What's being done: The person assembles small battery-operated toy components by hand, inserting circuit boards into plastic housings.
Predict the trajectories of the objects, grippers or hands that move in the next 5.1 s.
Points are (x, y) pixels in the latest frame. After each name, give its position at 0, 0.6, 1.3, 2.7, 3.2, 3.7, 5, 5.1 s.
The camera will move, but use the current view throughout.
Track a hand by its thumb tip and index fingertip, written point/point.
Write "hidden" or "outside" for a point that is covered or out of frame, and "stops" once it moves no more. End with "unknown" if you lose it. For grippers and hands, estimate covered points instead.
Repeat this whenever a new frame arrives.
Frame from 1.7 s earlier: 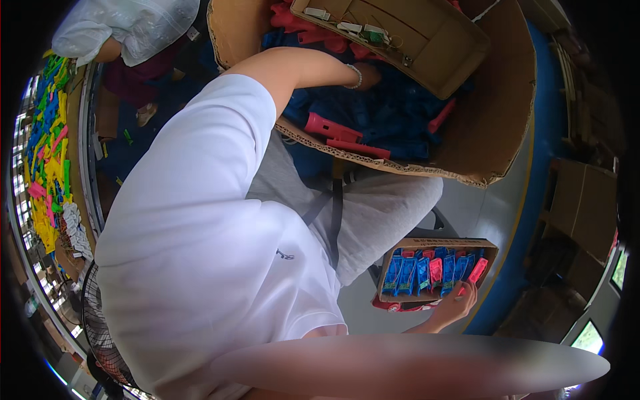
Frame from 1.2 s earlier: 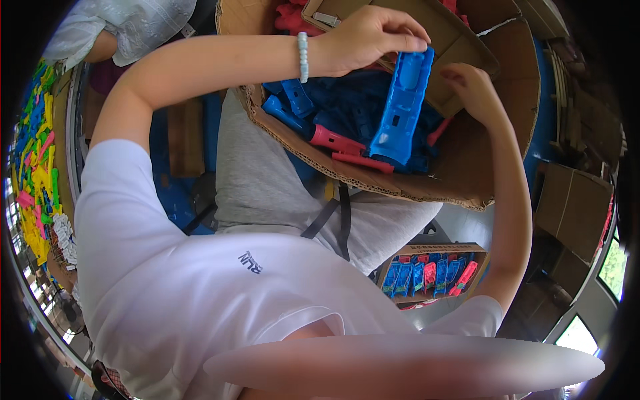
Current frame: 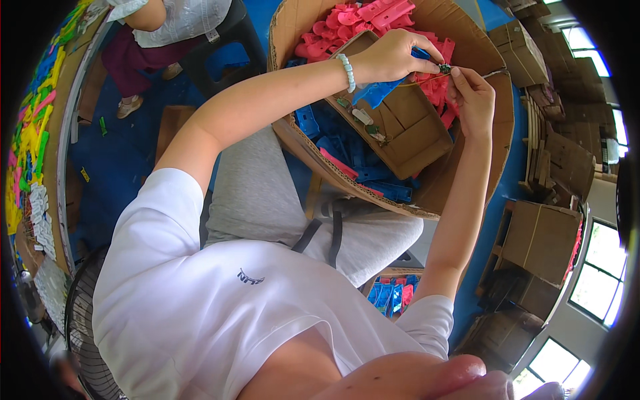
blue plastic housing: (388, 84) (401, 66) (441, 53) (415, 25) (436, 77) (436, 89) (464, 90) (465, 100)
green circuit board with wired battery: (444, 69) (444, 55) (426, 61) (407, 40) (418, 85) (422, 97) (431, 95) (427, 103)
left hand: (438, 72)/(440, 64) (435, 30)/(438, 33) (433, 48)/(445, 45) (414, 24)/(414, 9) (443, 67)/(442, 79) (447, 74)/(449, 91) (452, 83)/(451, 77) (452, 94)/(451, 84)
right hand: (453, 70)/(447, 68) (461, 62)/(459, 58) (441, 65)/(442, 64) (431, 86)/(431, 76) (480, 75)/(482, 72) (474, 73)/(477, 68) (468, 82)/(475, 76) (468, 96)/(473, 90)

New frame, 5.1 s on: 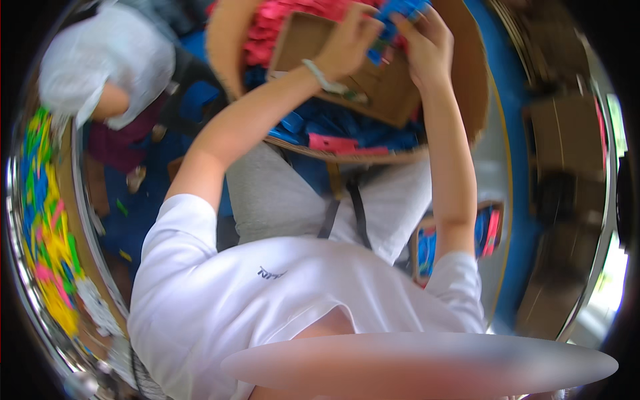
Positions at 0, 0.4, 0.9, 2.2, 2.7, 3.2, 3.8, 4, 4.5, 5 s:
blue plastic housing: (396, 22) (504, 188) (475, 252) hidden hidden hidden hidden hidden hidden hidden
green circuit board with wired battery: (381, 46) (491, 186) (472, 266) hidden hidden hidden hidden hidden hidden hidden
pink plastic housing: hidden hidden hidden hidden (328, 4) (342, 18) outside outside outside outside
green circuit board with wired battery: (329, 89) (329, 89) (329, 89) (312, 88) (325, 55) (362, 29) (348, 19) (350, 12) (354, 2) (365, 7)
green circuit board with wired battery: (351, 97) (351, 97) (351, 97) (323, 90) (340, 47) (368, 11) (366, 23) (349, 32) (364, 102) (364, 102)
left hand: (380, 24)/(376, 15) (388, 60)/(397, 37) outside unknown
right hand: (394, 17)/(396, 8) (506, 189)/(513, 184) (494, 240)/(501, 234) (328, 91)/(324, 84) (378, 17)/(376, 13) outside (390, 6)/(387, 4) (378, 10)/(376, 5) (364, 15)/(364, 4) (373, 9)/outside

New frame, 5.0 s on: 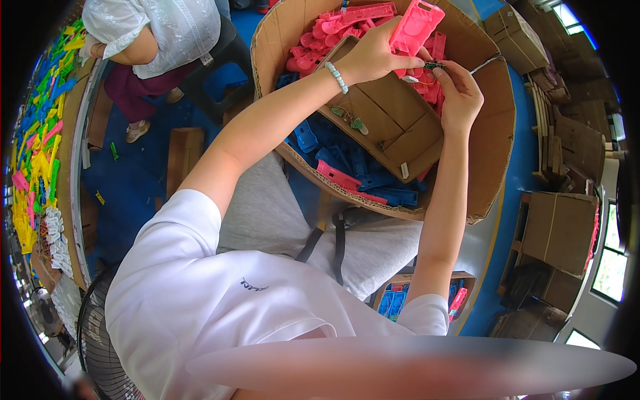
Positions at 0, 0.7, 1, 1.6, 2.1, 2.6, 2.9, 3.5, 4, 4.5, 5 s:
pink plastic housing: (415, 30) (411, 26) (400, 37) (425, 49) (413, 40) (395, 33) (414, 75) (415, 84) (419, 84) (417, 65) (426, 70)
green circuit board with wired battery: (432, 66) (426, 62) (414, 65) (414, 64) (409, 51) (396, 46) (406, 84) (407, 91) (406, 90) (401, 75) (404, 82)
left hand: (423, 66)/(424, 35) (420, 57)/(416, 35) (396, 23)/(407, 25) (415, 49)/(424, 30) (403, 37)/(408, 20) (391, 25)/(390, 8) (418, 60)/(424, 72) (418, 67)/(429, 83) (421, 65)/(433, 84) (412, 52)/(413, 58) (416, 66)/(415, 56)
right hand: (437, 70)/(439, 59) (437, 68)/(437, 60) (430, 66)/(428, 60) (425, 66)/(428, 61) (424, 64)/(421, 56) (430, 72)/(430, 64) (459, 65)/(462, 59) (454, 68)/(455, 59) (451, 72)/(451, 57) (431, 71)/(424, 56) (434, 63)/(437, 52)

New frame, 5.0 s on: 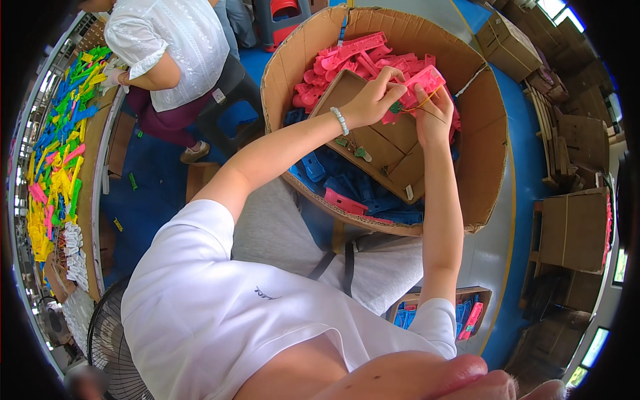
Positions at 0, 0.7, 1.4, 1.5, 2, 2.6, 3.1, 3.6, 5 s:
blue plastic housing: hidden hidden (449, 350) (449, 350) (449, 350) (451, 335) (460, 315) (459, 313) hidden
pink plastic housing: (415, 92) (411, 72) (438, 167) (434, 169) (435, 240) (445, 323) (445, 323) (445, 323) hidden
green circuit board with wired battery: (396, 106) (403, 86) (434, 180) (430, 179) (422, 264) (439, 333) (439, 333) (439, 333) hidden
green circuit board with wired battery: (402, 186) (402, 186) (402, 186) (402, 186) (402, 186) (402, 186) (402, 186) (402, 186) (420, 148)
left hand: (403, 89)/(403, 81) (400, 57)/(404, 54) (441, 147)/(453, 153) (435, 157)/(448, 166) (428, 254)/(445, 250) (362, 278)/(371, 280) (354, 271)/(363, 270) (415, 165)/(419, 166) (407, 140)/(417, 136)
right hand: (419, 84)/(421, 73) (414, 98)/(417, 90) (429, 218)/(447, 210) (416, 252)/(424, 246) (404, 281)/(433, 276) (443, 341)/(453, 342) (450, 325)/(461, 327) (457, 324)/(470, 325) (425, 147)/(418, 139)

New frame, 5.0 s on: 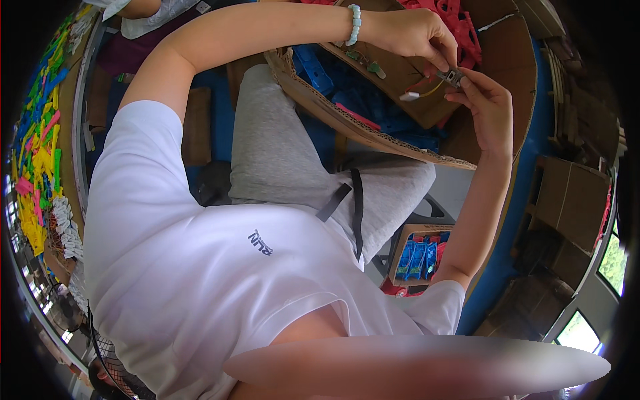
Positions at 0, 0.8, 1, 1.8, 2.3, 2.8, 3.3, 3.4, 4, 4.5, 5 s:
green circuit board with wired battery: (452, 77) (479, 56) (491, 72) (514, 21) outside outside outside outside outside outside outside
pink plastic housing: (355, 115) (337, 118) (363, 122) outside outside outside outside outside outside outside outside
left hand: (448, 65)/(457, 63) (327, 126)/(364, 127) (344, 116)/(374, 131) outside outside outside outside outside outside stops
right hand: (465, 77)/(457, 67) (484, 62)/(482, 55) (495, 74)/(492, 67) (522, 31)/(521, 23) outside (447, 1)/(449, 3) outside (446, 1)/outside (428, 28)/(424, 20) (436, 28)/(439, 18) (422, 38)/(421, 26)

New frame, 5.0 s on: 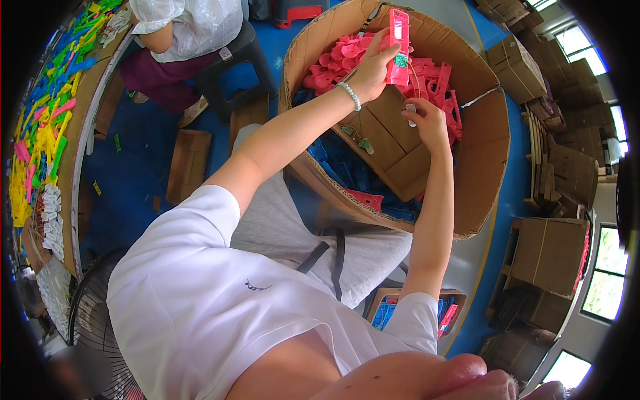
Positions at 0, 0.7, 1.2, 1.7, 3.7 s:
green circuit board with wired battery: (401, 61) (408, 107) (411, 112) (413, 106) (451, 159)
pink plastic housing: (399, 47) (417, 100) (418, 106) (424, 99) (455, 149)
left hand: (400, 46)/(400, 32) (421, 86)/(428, 92) (423, 91)/(429, 100) (421, 81)/(431, 95) (452, 105)/(464, 125)
right hand: (404, 115)/(405, 105) (456, 90)/(459, 87) (445, 86)/(448, 82) (451, 90)/(456, 78) (434, 196)/(433, 189)

